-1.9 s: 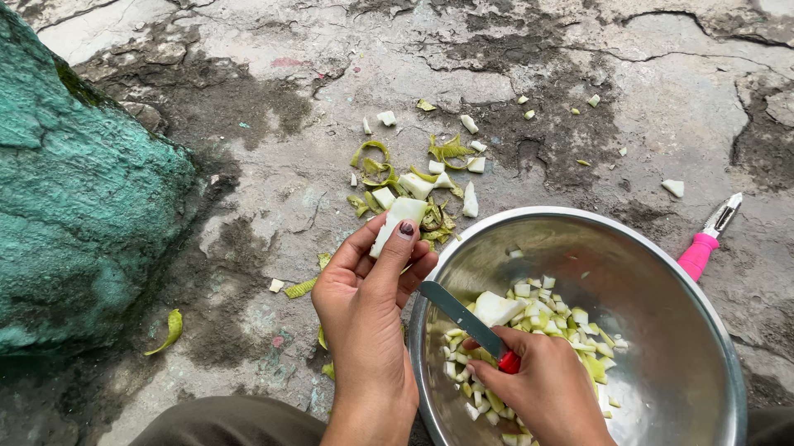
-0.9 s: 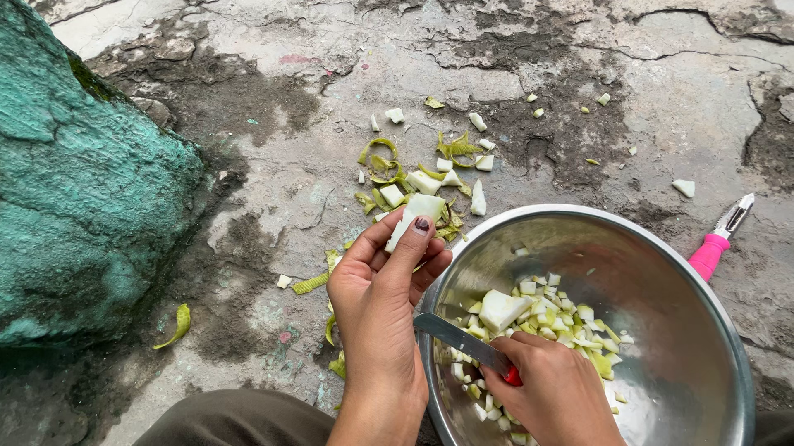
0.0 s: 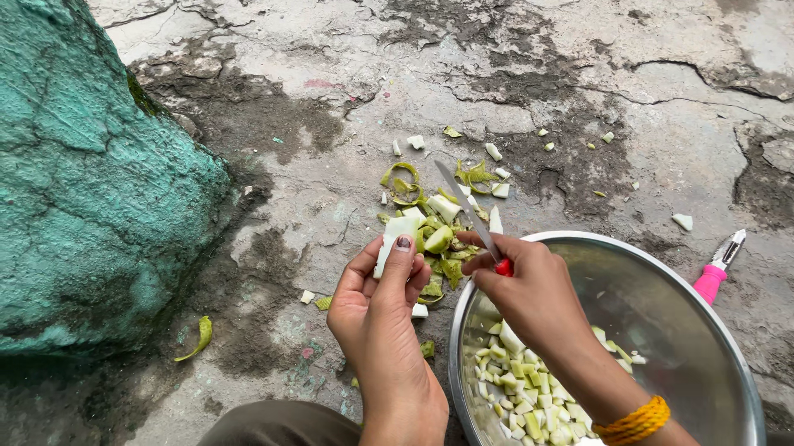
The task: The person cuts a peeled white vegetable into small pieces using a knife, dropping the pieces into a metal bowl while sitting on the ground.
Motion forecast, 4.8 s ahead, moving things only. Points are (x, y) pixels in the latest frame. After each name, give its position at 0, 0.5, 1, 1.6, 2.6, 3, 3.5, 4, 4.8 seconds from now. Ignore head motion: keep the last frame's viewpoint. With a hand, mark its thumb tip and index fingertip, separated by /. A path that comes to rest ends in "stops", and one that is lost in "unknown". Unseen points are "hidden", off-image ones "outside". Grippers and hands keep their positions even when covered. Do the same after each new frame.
red-handled knife: (481, 230) (517, 358) (512, 352) (526, 246) (613, 322) (635, 337) (622, 328) (609, 321) (608, 322)
peeled white vegetable slice: (396, 243) (463, 270) (462, 266) (401, 254) (601, 344) (616, 355) (601, 355) (594, 346) (602, 347)
left hand: (400, 245)/(396, 239) (468, 279)/(459, 272) (464, 277)/(458, 269) (403, 262)/(400, 255) (593, 349)/(592, 325) (612, 365)/(612, 341) (607, 361)/(609, 337) (603, 355)/(603, 333) (608, 353)/(608, 333)
right hand: (480, 274)/(467, 246) (516, 406)/(511, 394) (488, 399)/(504, 387) (491, 224)/(490, 219) (630, 378)/(583, 351) (629, 387)/(601, 374) (633, 375)/(580, 362) (631, 366)/(567, 347) (626, 367)/(570, 353)

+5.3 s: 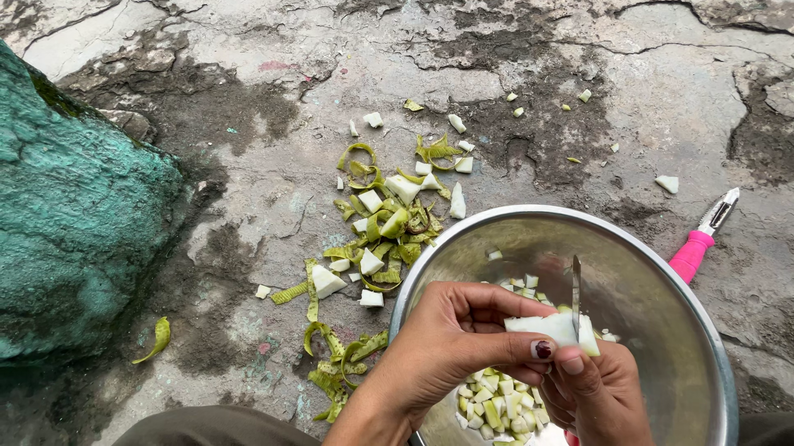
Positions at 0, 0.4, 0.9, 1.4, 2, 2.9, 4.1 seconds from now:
red-handled knife: (576, 325) (560, 304) (567, 297) (554, 309) (554, 302) (555, 314) (544, 299)
peeled white vegetable slice: (552, 332) (557, 334) (561, 323) (557, 326) (566, 328) (576, 327) (580, 326)
left hand: (540, 344)/(552, 321) (542, 349)/(552, 325) (532, 337)/(552, 312) (529, 340)/(546, 315) (529, 342)/(540, 325) stops
right hand: (579, 354)/(560, 385) (580, 357)/(551, 369) (585, 336)/(556, 359) (563, 346)/(539, 372) (568, 347)/(552, 374) (563, 348)/(545, 368) (565, 342)/(549, 363)

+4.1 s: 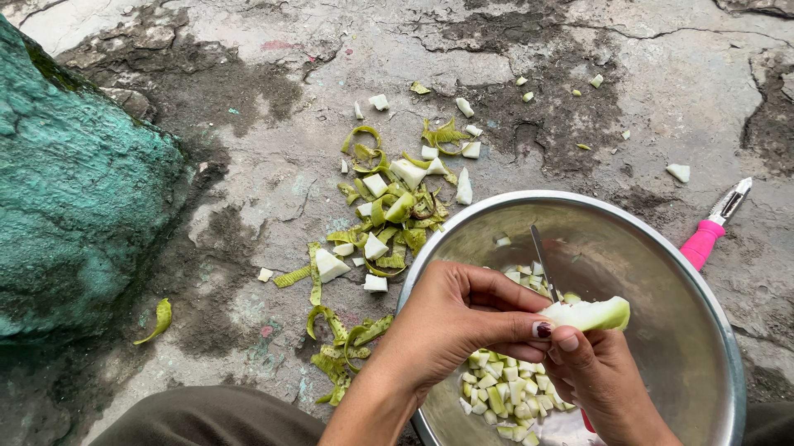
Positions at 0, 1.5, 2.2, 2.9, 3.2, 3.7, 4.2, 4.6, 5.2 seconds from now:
red-handled knife: (551, 287) (550, 287) (538, 283) (589, 327) (655, 321) (636, 318) (605, 308) (608, 315) (575, 310)
peeled white vegetable slice: (587, 315) (565, 287) (565, 287) (565, 287) (565, 287) (563, 291) (533, 342) (536, 349) (541, 362)
left hand: (538, 322)/(546, 311) (534, 310)/(542, 302) (528, 306)/(533, 300) (507, 305)/(514, 301) (576, 303)/(557, 274) (567, 309)/(544, 283) (520, 307)/(524, 299) (554, 385)/(543, 337) (539, 392)/(536, 311)
right hand: (571, 330)/(554, 352) (558, 312)/(551, 347) (552, 302)/(530, 341) (585, 305)/(586, 356) (669, 293)/(653, 341) (651, 293)/(628, 334) (612, 286)/(590, 332) (601, 298)/(589, 329) (559, 318)/(547, 325)

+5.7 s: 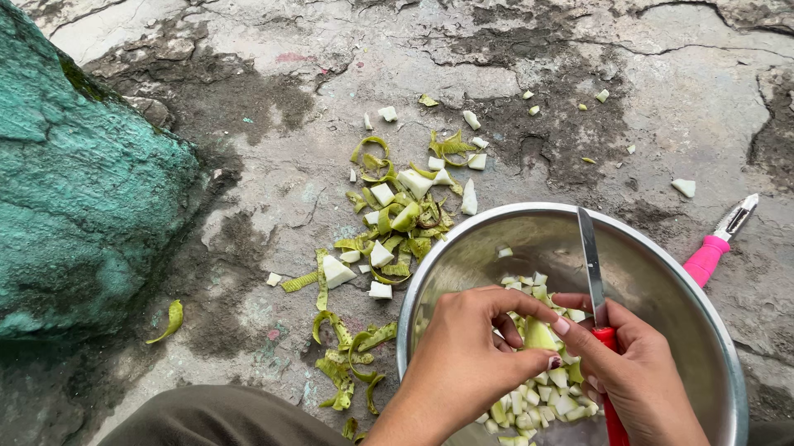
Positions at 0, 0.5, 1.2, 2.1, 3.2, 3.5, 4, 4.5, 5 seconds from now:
red-handled knife: (600, 317) (587, 305) (580, 310) (552, 293) (565, 300) (588, 310) (579, 323) (579, 318) (566, 295)
peeled white vegetable slice: (540, 334) (574, 332) (573, 337) (559, 313) (516, 312) (522, 306) (529, 306) (541, 307) (553, 318)
left hand: (551, 364)/(543, 320) (562, 354)/(563, 319) (561, 361)/(558, 336) (552, 339)/(547, 318) (527, 330)/(518, 304) (527, 316)/(525, 293) (524, 316)/(517, 286) (528, 320)/(525, 290) (542, 331)/(543, 307)
right hand: (559, 322)/(560, 305) (608, 349)/(555, 312) (606, 354)/(541, 322) (582, 307)/(573, 373) (590, 303)/(570, 338) (550, 329)/(573, 339) (602, 313)/(562, 318) (591, 316)/(560, 331) (582, 326)/(572, 365)

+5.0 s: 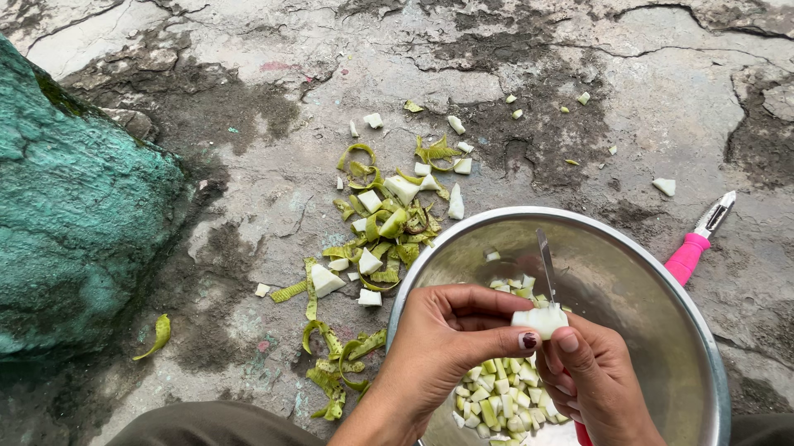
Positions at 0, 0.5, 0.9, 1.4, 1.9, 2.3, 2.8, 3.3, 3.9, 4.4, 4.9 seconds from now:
red-handled knife: (552, 297) (556, 312) (549, 310) (548, 308) (544, 298) (542, 303) (549, 323) (541, 321) (542, 304) (541, 318) (615, 331)
peeled white vegetable slice: (540, 322) (536, 318) (534, 316) (534, 318) (536, 320) (539, 322) (530, 315) (519, 317) (532, 315) (538, 316) hidden
left hand: (527, 337)/(528, 313) (524, 332)/(522, 304) (525, 335)/(524, 309) (525, 332)/(526, 310) (526, 333)/(528, 313) (529, 335)/(528, 316) (528, 330)/(520, 312) (530, 326)/(520, 317) (524, 322)/(529, 310) (529, 331)/(527, 316) (496, 305)/(501, 285)
right hand: (569, 329)/(561, 368) (580, 317)/(558, 357) (563, 326)/(556, 375) (559, 326)/(554, 373) (552, 327)/(535, 351) (560, 328)/(541, 364) (567, 307)/(551, 360) (582, 304)/(538, 338) (551, 321)/(526, 332) (556, 323)/(545, 373) (627, 292)/(619, 341)

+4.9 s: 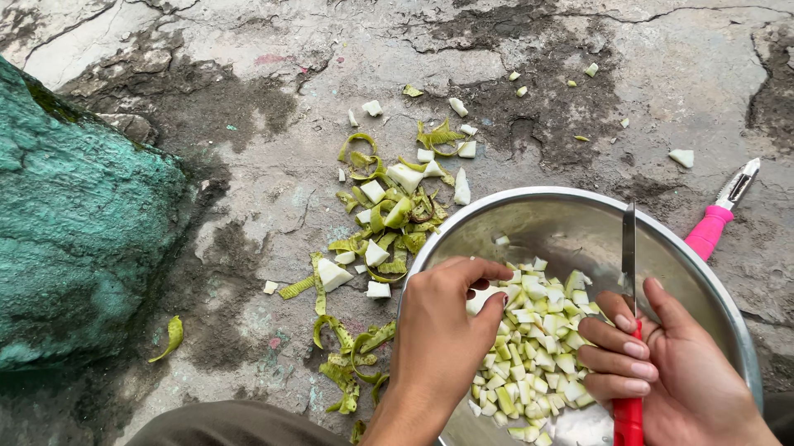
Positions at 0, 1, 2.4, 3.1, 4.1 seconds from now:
red-handled knife: (629, 316) (562, 301) (548, 281) (597, 296) (601, 286)
thick peeled white vegetable wedge: (484, 299) hidden hidden (487, 292) (557, 303)
left hand: (502, 295)/(507, 274) (534, 332)/(530, 299) (539, 300)/(544, 295) (488, 335)/(488, 295) (549, 317)/(545, 275)
right hand: (641, 275)/(634, 326) (538, 307)/(537, 325) (558, 304)/(537, 328) (569, 314)/(606, 288) (600, 316)/(585, 328)

